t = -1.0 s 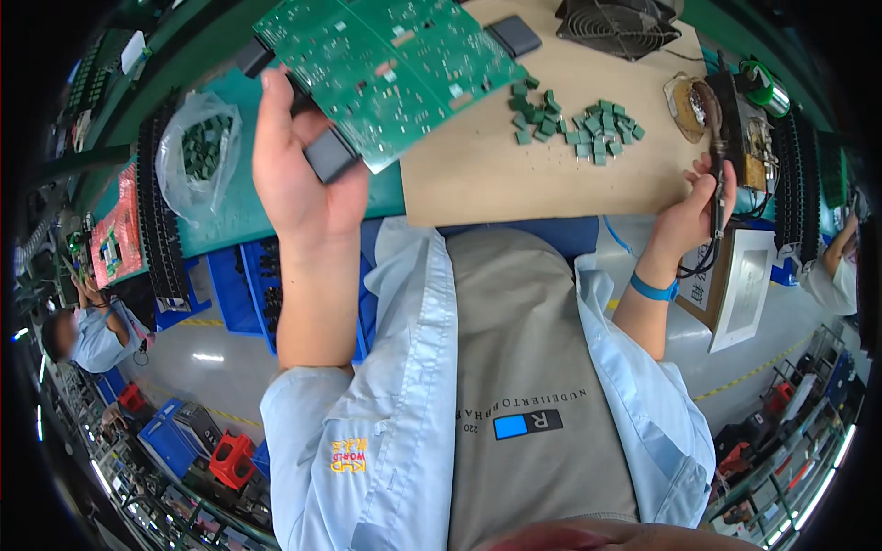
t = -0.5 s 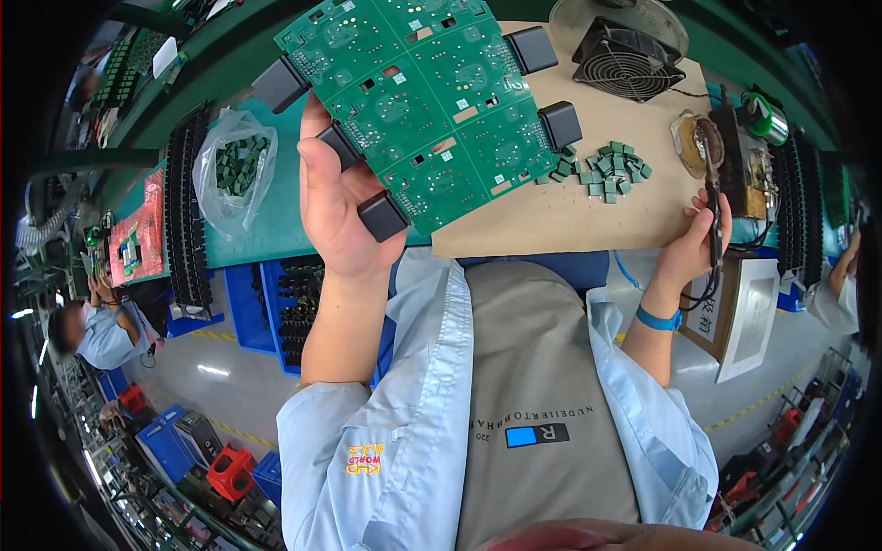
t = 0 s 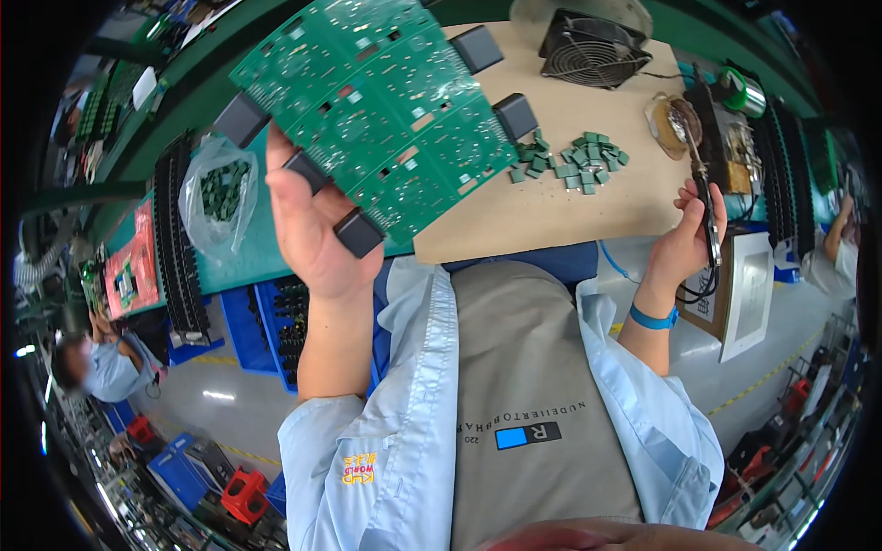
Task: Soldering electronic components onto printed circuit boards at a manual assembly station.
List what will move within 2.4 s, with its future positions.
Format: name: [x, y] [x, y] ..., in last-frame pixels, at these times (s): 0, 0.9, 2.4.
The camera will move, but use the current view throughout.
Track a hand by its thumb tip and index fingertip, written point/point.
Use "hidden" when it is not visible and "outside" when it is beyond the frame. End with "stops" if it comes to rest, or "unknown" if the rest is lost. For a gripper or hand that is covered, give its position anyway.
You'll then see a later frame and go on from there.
green circuit board panel with black components: [375, 113] [479, 119] [437, 132]
black-handled soldering gun: [701, 190] [567, 237] [577, 201]
left hand: [261, 181]/[297, 105] [399, 150]/[412, 87] [354, 130]/[373, 99]
right hand: [698, 202]/[711, 186] [551, 272]/[576, 230] [565, 237]/[589, 199]

